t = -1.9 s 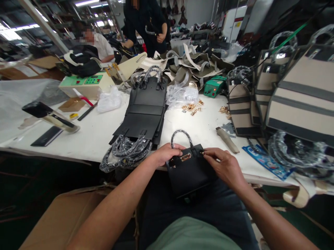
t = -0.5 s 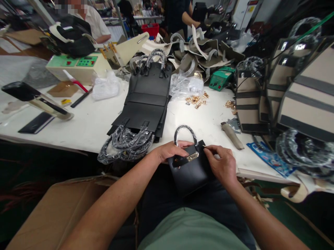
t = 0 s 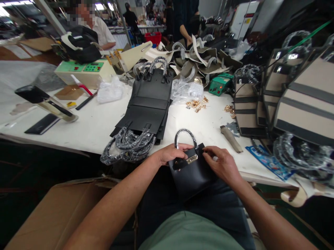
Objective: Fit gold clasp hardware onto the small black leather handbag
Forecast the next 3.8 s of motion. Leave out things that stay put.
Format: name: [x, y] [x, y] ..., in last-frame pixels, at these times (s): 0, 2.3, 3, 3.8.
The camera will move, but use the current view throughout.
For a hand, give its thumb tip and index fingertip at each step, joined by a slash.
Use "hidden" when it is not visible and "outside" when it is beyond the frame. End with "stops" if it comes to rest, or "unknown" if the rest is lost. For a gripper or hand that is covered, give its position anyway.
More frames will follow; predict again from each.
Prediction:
small black leather handbag: [192, 173] [187, 168] [188, 149] [189, 147]
left hand: [187, 160]/[197, 151] [181, 158]/[187, 150] [182, 139]/[179, 137] [182, 137]/[179, 136]
right hand: [205, 154]/[204, 150] [201, 156]/[202, 158] [218, 116]/[220, 113] [219, 101]/[224, 103]

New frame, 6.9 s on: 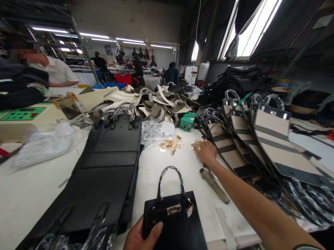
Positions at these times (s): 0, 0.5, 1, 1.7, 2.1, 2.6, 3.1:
small black leather handbag: hidden hidden [175, 228] [177, 232] [179, 243] [183, 249] outside
small gold clasp piece: hidden hidden hidden [191, 155] [191, 163] [185, 183] [161, 219]
right hand: [195, 146]/[201, 144] [189, 146]/[194, 140] [187, 150]/[187, 146] [192, 163]/[192, 161] [194, 162]/[191, 158] [188, 190]/[186, 179] [165, 222]/[163, 211]

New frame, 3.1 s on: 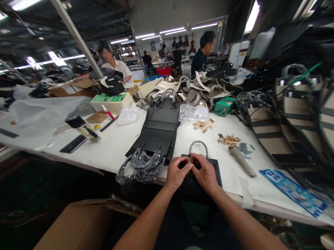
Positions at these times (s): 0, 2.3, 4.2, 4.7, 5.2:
small black leather handbag: [198, 178] [198, 185] [184, 165] [187, 166] [193, 187]
left hand: [191, 164]/[189, 159] [188, 165]/[190, 165] [190, 172]/[190, 162] [191, 170]/[189, 160] [190, 166]/[189, 160]
right hand: [192, 163]/[192, 155] [190, 171]/[193, 168] unknown

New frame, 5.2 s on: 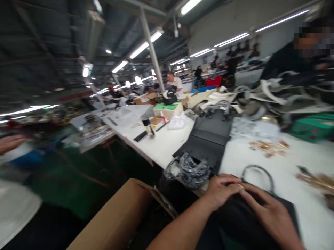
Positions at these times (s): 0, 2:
small black leather handbag: [245, 219] [256, 209]
left hand: [243, 190]/[241, 182] [250, 180]/[251, 185]
right hand: [243, 195]/[241, 189] [279, 186]/[277, 185]

